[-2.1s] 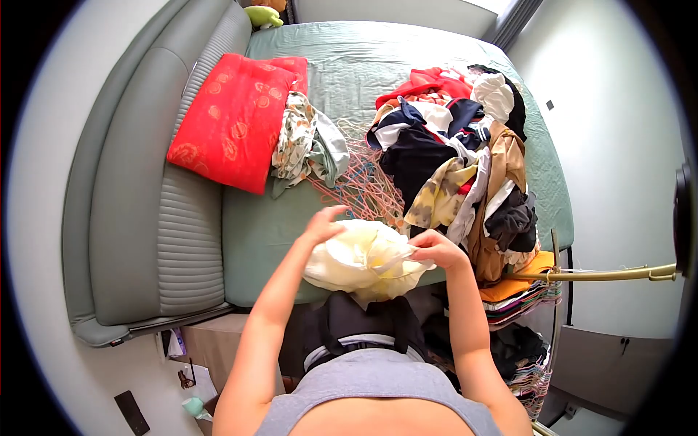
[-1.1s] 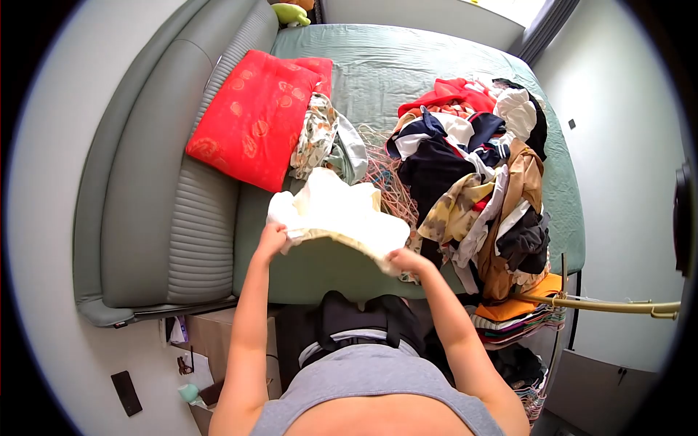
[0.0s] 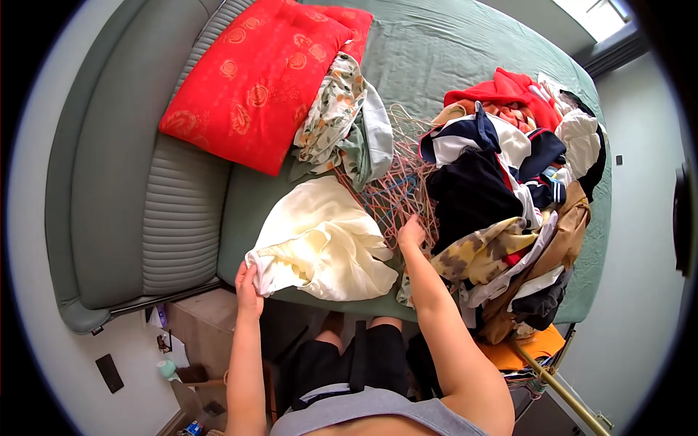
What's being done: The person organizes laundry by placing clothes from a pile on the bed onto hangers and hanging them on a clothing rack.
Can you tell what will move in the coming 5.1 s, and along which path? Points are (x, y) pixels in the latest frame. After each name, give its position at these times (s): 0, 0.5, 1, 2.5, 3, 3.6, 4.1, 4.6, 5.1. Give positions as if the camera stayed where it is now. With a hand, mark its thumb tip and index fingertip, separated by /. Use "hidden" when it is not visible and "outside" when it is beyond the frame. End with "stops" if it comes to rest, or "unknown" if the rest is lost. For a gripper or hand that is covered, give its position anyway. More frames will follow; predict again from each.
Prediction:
cream skirt: (325, 242) (331, 253) (337, 282) (370, 333) (435, 423) outside outside (479, 421) (492, 402)
thin copper-pink hanger: hidden (435, 257) (367, 308) (407, 337) (458, 417) outside outside (490, 435) (511, 410)
left hand: (255, 265)/(257, 253) (271, 258)/(275, 247) (288, 265)/(288, 254) (326, 338)/(326, 334) (453, 422)/(461, 423) (463, 425)/(480, 420) (455, 430)/(462, 428) (494, 407)/(497, 405) (504, 407)/(505, 406)
right hand: (402, 225)/(410, 219) (433, 257)/(436, 244) (391, 331)/(388, 322) (426, 375)/(429, 375) (466, 435)/(466, 431) outside outside outside/(487, 434) (508, 414)/(507, 409)

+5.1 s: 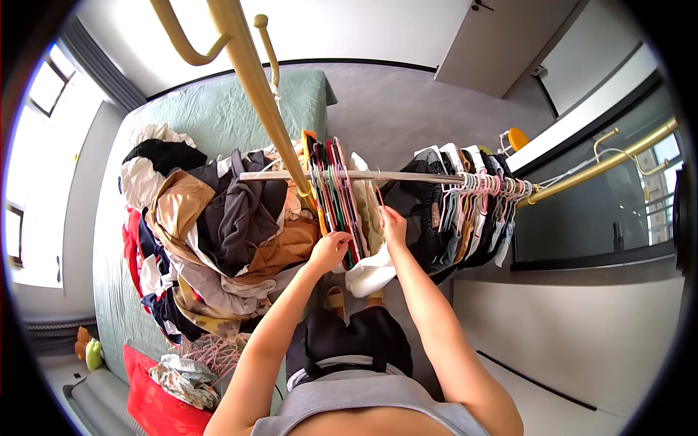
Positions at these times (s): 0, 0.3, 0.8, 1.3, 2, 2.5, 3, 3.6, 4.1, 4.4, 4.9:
cream skirt: (370, 234) (368, 215) (368, 256) stops
thin copper-pink hanger: (377, 202) (350, 190) hidden hidden hidden hidden hidden hidden hidden hidden hidden
light gray pants: (218, 289) (218, 289) (218, 289) (202, 276) (196, 303) (190, 310) (206, 322) (203, 401) (243, 433) (245, 432) (244, 424)
left hand: (346, 244)/(350, 238) (342, 241)/(345, 236) (327, 260)/(328, 255) (211, 278)/(199, 282) (179, 331)/(181, 331) (218, 348)/(186, 337) (197, 359)/(190, 354) outside outside outside outside/(240, 431)
right hand: (381, 207)/(378, 207) (378, 202)/(374, 200) (355, 208)/(357, 196) (304, 262)/(298, 256) (215, 304)/(207, 280) (197, 338)/(193, 338) (248, 300)/(245, 284) (235, 377)/(227, 359) outside/(213, 433) outside outside/(230, 435)

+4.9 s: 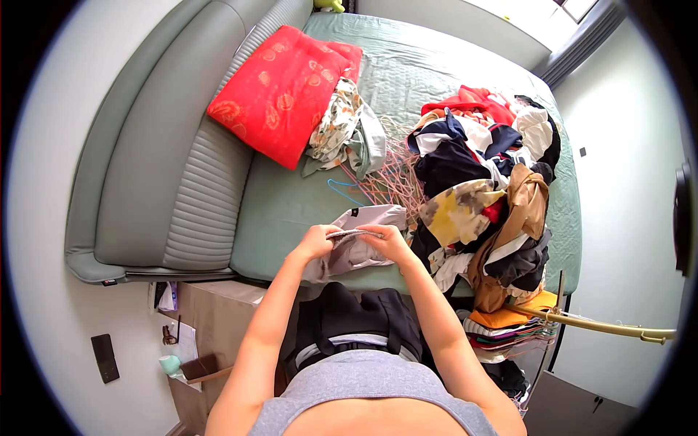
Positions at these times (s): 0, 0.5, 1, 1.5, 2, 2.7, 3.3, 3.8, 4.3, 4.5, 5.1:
light gray pants: (354, 240) (355, 238) (365, 222) (369, 207) (362, 217) (347, 234) (346, 240) (360, 251) (354, 249) (355, 256) (438, 321)
white wire hanger: hidden hidden hidden hidden (386, 190) (411, 197) (368, 242) (401, 241) (417, 197) (433, 208) (519, 312)
left hand: (334, 240)/(344, 233) (319, 216)/(327, 210) (340, 206)/(333, 204) (343, 193)/(344, 199) (327, 201)/(329, 207) (307, 193)/(303, 195) (310, 191)/(300, 182) (362, 232)/(359, 213) (333, 214)/(327, 213) (337, 225)/(330, 225) (451, 311)/(442, 309)
right hand: (360, 238)/(358, 230) (388, 230)/(382, 219) (396, 196)/(393, 194) (397, 185)/(400, 184) (400, 202)/(395, 202) (413, 223)/(412, 209) (406, 265)/(400, 259) (421, 236)/(423, 231) (386, 240)/(398, 229) (371, 251)/(381, 236) (446, 330)/(467, 329)

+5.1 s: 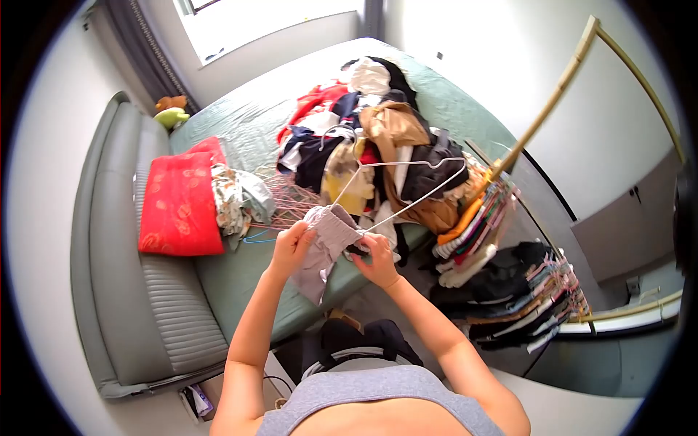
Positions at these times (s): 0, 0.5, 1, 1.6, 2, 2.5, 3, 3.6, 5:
light gray pants: (325, 249) (437, 286) (474, 308) (472, 322) (510, 322) (528, 264) (524, 247) (519, 265) (509, 256)
white wire hanger: (387, 187) (511, 263) (505, 289) (507, 304) (527, 305) (542, 260) (539, 252) (537, 270) hidden
tan-brown garment: (398, 147) (398, 147) (398, 147) (398, 147) (398, 147) (398, 147) (398, 147) (398, 147) (381, 134)
left hand: (314, 231)/(309, 236) (443, 280)/(437, 281) (451, 289)/(448, 285) (467, 274)/(474, 261) (487, 274)/(496, 270) (490, 255)/(496, 256) (472, 235)/(471, 235) (498, 258)/(503, 259) (353, 130)/(350, 127)
right hand: (355, 254)/(362, 237) (465, 307)/(474, 296) (522, 322)/(527, 319) (499, 336)/(496, 334) (510, 332)/(508, 329) (525, 278)/(522, 276) (527, 255)/(525, 258) (529, 274)/(518, 284) (417, 193)/(415, 198)

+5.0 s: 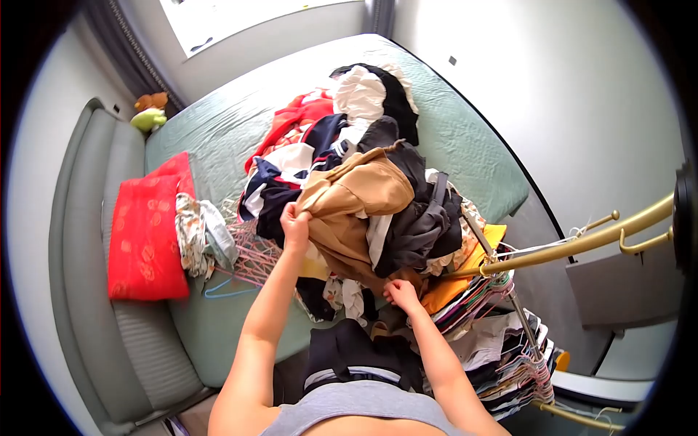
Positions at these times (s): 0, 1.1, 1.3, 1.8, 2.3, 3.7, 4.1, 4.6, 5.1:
tan-brown garment: (351, 207) (322, 309) (267, 337) (238, 321) (262, 314) (249, 314) (254, 319) (247, 325) (233, 340)
pink plastic hanger: hidden hidden hidden hidden (256, 265) (238, 265) (240, 268) (247, 338) (227, 341)
left hand: (309, 212)/(305, 208) (272, 343)/(273, 347) (192, 347)/(194, 360) (185, 339)/(182, 335) (217, 310)/(221, 307) (213, 324)/(212, 323) (201, 317)/(203, 315) (203, 317)/(203, 313) (195, 338)/(187, 335)
right hand: (387, 285)/(385, 289) (277, 338)/(270, 340) (246, 323)/(241, 324) (251, 300)/(247, 291) (263, 280)/(265, 276) (248, 269)/(250, 271) (256, 295)/(256, 278) (239, 336)/(243, 335) (217, 323)/(223, 321)

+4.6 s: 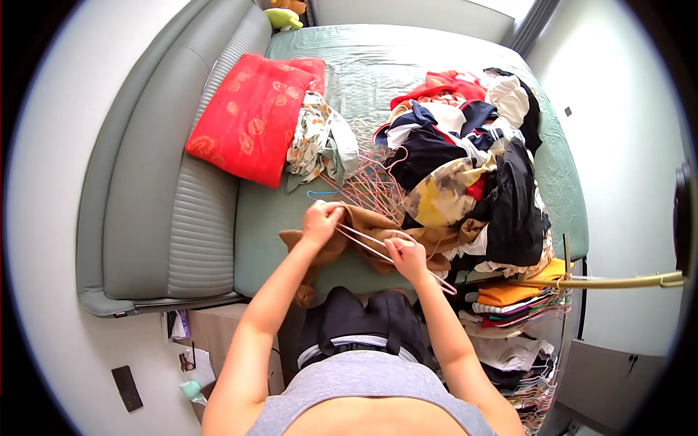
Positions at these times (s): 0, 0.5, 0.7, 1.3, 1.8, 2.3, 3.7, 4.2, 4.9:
tan-brown garment: (360, 240) (356, 255) (352, 241) (334, 239) (327, 241) (319, 247) (357, 248) (437, 294) (495, 384)
pink plastic hanger: (390, 249) (393, 240) (404, 186) (368, 157) (359, 155) (360, 168) (383, 237) (465, 324) (491, 415)
left hand: (341, 209)/(340, 204) (349, 223)/(333, 217) (343, 198)/(330, 194) (282, 182)/(283, 182) (262, 187)/(265, 183) (274, 206)/(277, 206) (335, 211)/(337, 202) (454, 302)/(456, 297) (464, 390)/(467, 386)
right hand: (387, 243)/(389, 244) (400, 215)/(403, 216) (381, 238)/(386, 237) (374, 230)/(371, 225) (383, 218)/(393, 207) (328, 217)/(327, 213) (404, 239)/(405, 234) (471, 332)/(465, 330) (496, 417)/(494, 413)

